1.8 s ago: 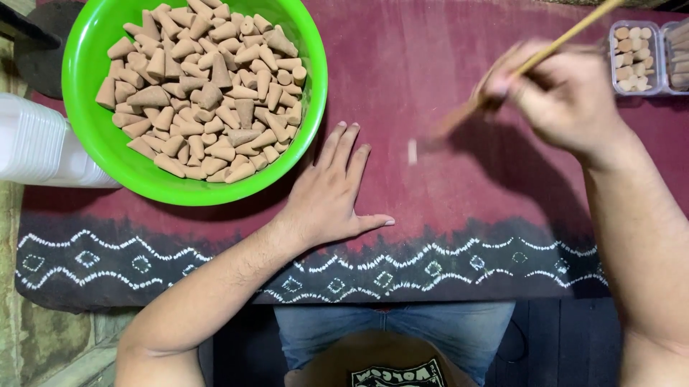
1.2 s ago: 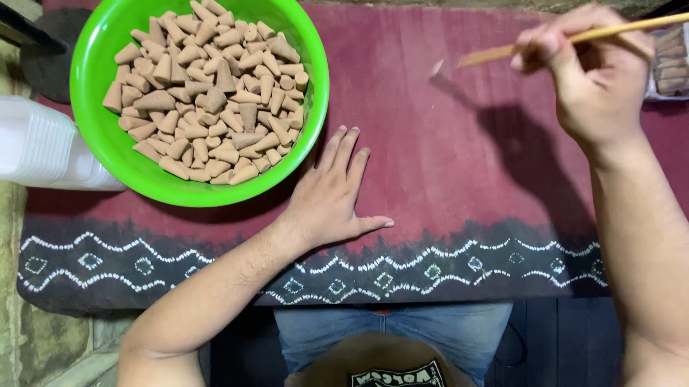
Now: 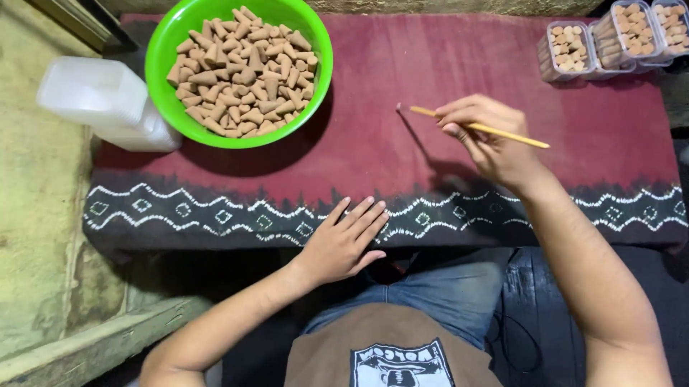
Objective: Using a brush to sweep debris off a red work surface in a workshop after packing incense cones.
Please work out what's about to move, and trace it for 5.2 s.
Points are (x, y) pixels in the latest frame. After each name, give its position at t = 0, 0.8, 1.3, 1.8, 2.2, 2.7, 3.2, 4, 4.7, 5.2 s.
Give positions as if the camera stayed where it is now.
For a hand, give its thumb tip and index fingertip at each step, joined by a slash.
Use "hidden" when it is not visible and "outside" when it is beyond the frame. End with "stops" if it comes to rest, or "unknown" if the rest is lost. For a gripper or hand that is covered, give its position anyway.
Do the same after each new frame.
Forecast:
long wooden-handled paintbrush: (472, 126) (463, 172) (458, 148) (437, 155) (444, 164) (453, 151) (445, 124) (451, 72) (411, 110) (444, 84)
left hand: (385, 254)/(388, 213) (323, 210)/(308, 193) (325, 211)/(309, 190) (324, 208)/(310, 188) (313, 182)/(305, 172) (315, 177)/(313, 168) (348, 195)/(301, 148) (351, 197)/(302, 148) (345, 201)/(299, 153) (348, 199)/(295, 153)
right hand: (441, 123)/(438, 127) (428, 175)/(425, 178) (432, 144)/(427, 146) (414, 152)/(424, 158) (428, 156)/(434, 165) (433, 148)/(438, 157) (424, 125)/(431, 125) (437, 74)/(435, 73) (395, 112)/(397, 112) (431, 86)/(432, 88)

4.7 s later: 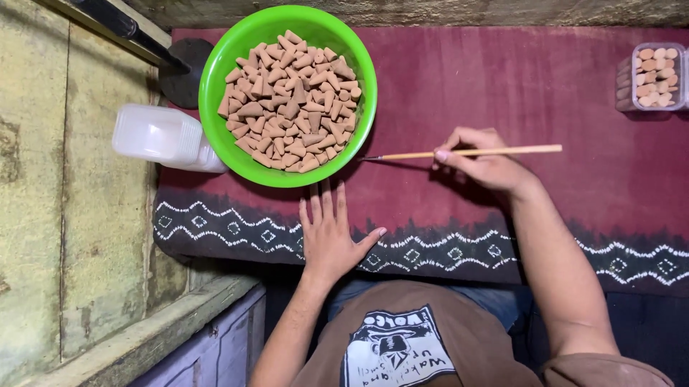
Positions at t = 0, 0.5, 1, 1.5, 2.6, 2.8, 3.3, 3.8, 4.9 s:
long wooden-handled paintbrush: (458, 153) (498, 122) (557, 97) (543, 203) (544, 149) (509, 182) (508, 153) (581, 163) (634, 194)
left hand: (382, 234)/(340, 184) (385, 234)/(337, 185) (387, 233)/(339, 186) (409, 242)/(351, 181) (427, 258)/(374, 184) (427, 258)/(375, 185) (428, 260)/(376, 187) (471, 239)/(435, 173) (476, 242)/(442, 170)
right hand: (440, 154)/(442, 153) (482, 124)/(484, 125) (537, 94)/(538, 95) (517, 194)/(520, 202) (525, 146)/(529, 150) (493, 178)/(494, 178) (494, 155)/(493, 153) (564, 156)/(566, 161) (615, 185)/(618, 191)

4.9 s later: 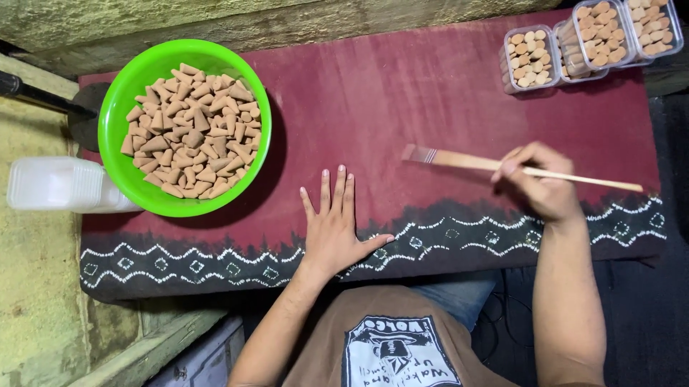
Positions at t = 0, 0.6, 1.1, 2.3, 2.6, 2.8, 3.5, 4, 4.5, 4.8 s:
long wooden-handled paintbrush: (521, 170) (500, 163) (528, 109) (471, 98) (509, 74) (488, 80) (479, 76) (496, 75) (532, 57) (544, 60)
right hand: (504, 163)/(508, 169) (480, 164)/(483, 164) (505, 105)/(510, 106) (453, 90)/(451, 88) (496, 59)/(490, 63) (476, 69)/(470, 71) (468, 66)/(466, 71) (478, 67)/(478, 73) (520, 47)/(520, 53) (530, 44)/(528, 51)

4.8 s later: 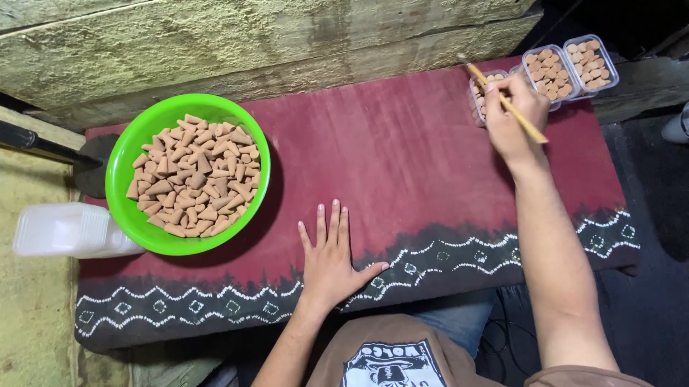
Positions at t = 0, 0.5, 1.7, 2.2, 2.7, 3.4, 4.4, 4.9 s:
long wooden-handled paintbrush: (502, 98) (472, 129) (434, 211) (373, 211) (394, 145) (368, 212) (348, 163) (338, 135)
left hand: (388, 269)/(345, 209) (389, 269)/(345, 209) (373, 273)/(330, 222) (348, 263)/(302, 224) (321, 258)/(279, 228) (309, 256)/(273, 230) (299, 271)/(271, 245) (302, 271)/(271, 246)
right hand: (488, 86)/(488, 91) (462, 118)/(462, 122) (418, 210)/(419, 216) (358, 212)/(357, 215) (371, 147)/(374, 153) (352, 216)/(358, 219) (332, 169)/(335, 171) (322, 133)/(325, 138)

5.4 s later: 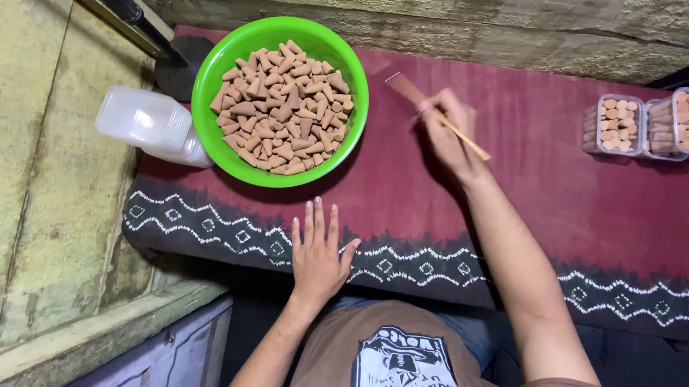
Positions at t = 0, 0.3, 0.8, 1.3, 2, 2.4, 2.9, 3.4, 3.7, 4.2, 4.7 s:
long wooden-handled paintbrush: (433, 112) (430, 111) (422, 116) (462, 118) (494, 128) (518, 128) (522, 130) (528, 164) (551, 216) (555, 221) (522, 244)
left hand: (359, 242)/(335, 206) (360, 242)/(335, 206) (361, 242)/(336, 206) (361, 242)/(336, 206) (366, 246)/(337, 205) (371, 247)/(337, 204) (370, 247)/(338, 205) (375, 252)/(339, 207) (382, 260)/(345, 207) (397, 276)/(361, 215) (396, 278)/(361, 216)
right hand: (416, 111)/(416, 114) (413, 109)/(412, 113) (412, 104)/(411, 110) (447, 108)/(447, 114) (482, 120)/(483, 122) (505, 116)/(507, 125) (508, 116)/(509, 128) (506, 149)/(506, 156) (518, 203)/(520, 214) (530, 201)/(529, 220) (501, 231)/(503, 245)

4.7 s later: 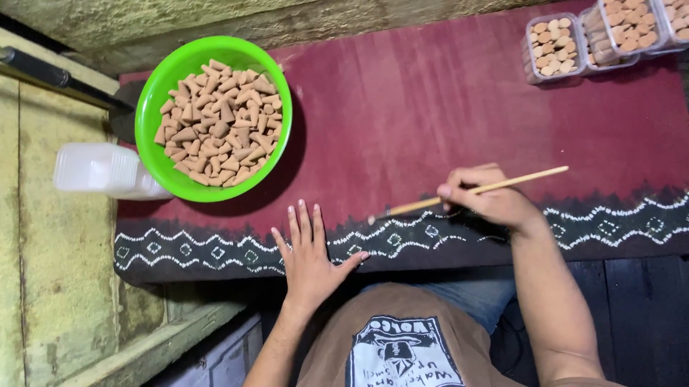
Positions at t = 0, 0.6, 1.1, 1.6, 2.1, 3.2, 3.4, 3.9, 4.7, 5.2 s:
long wooden-handled paintbrush: (466, 193) (486, 178) (500, 215) (502, 219) (488, 156) (426, 143) (460, 98) (473, 77) (459, 75) (450, 81)
left hand: (366, 257)/(316, 205) (365, 256)/(316, 203) (373, 250)/(323, 198) (386, 249)/(336, 192) stops
right hand: (443, 186)/(449, 199) (461, 167)/(458, 183) (480, 208)/(469, 221) (485, 206)/(475, 218) (464, 147)/(452, 160) (408, 127)/(411, 154) (436, 82)/(440, 105) (462, 52)/(458, 85) (446, 44)/(443, 78) (445, 59)/(440, 90)

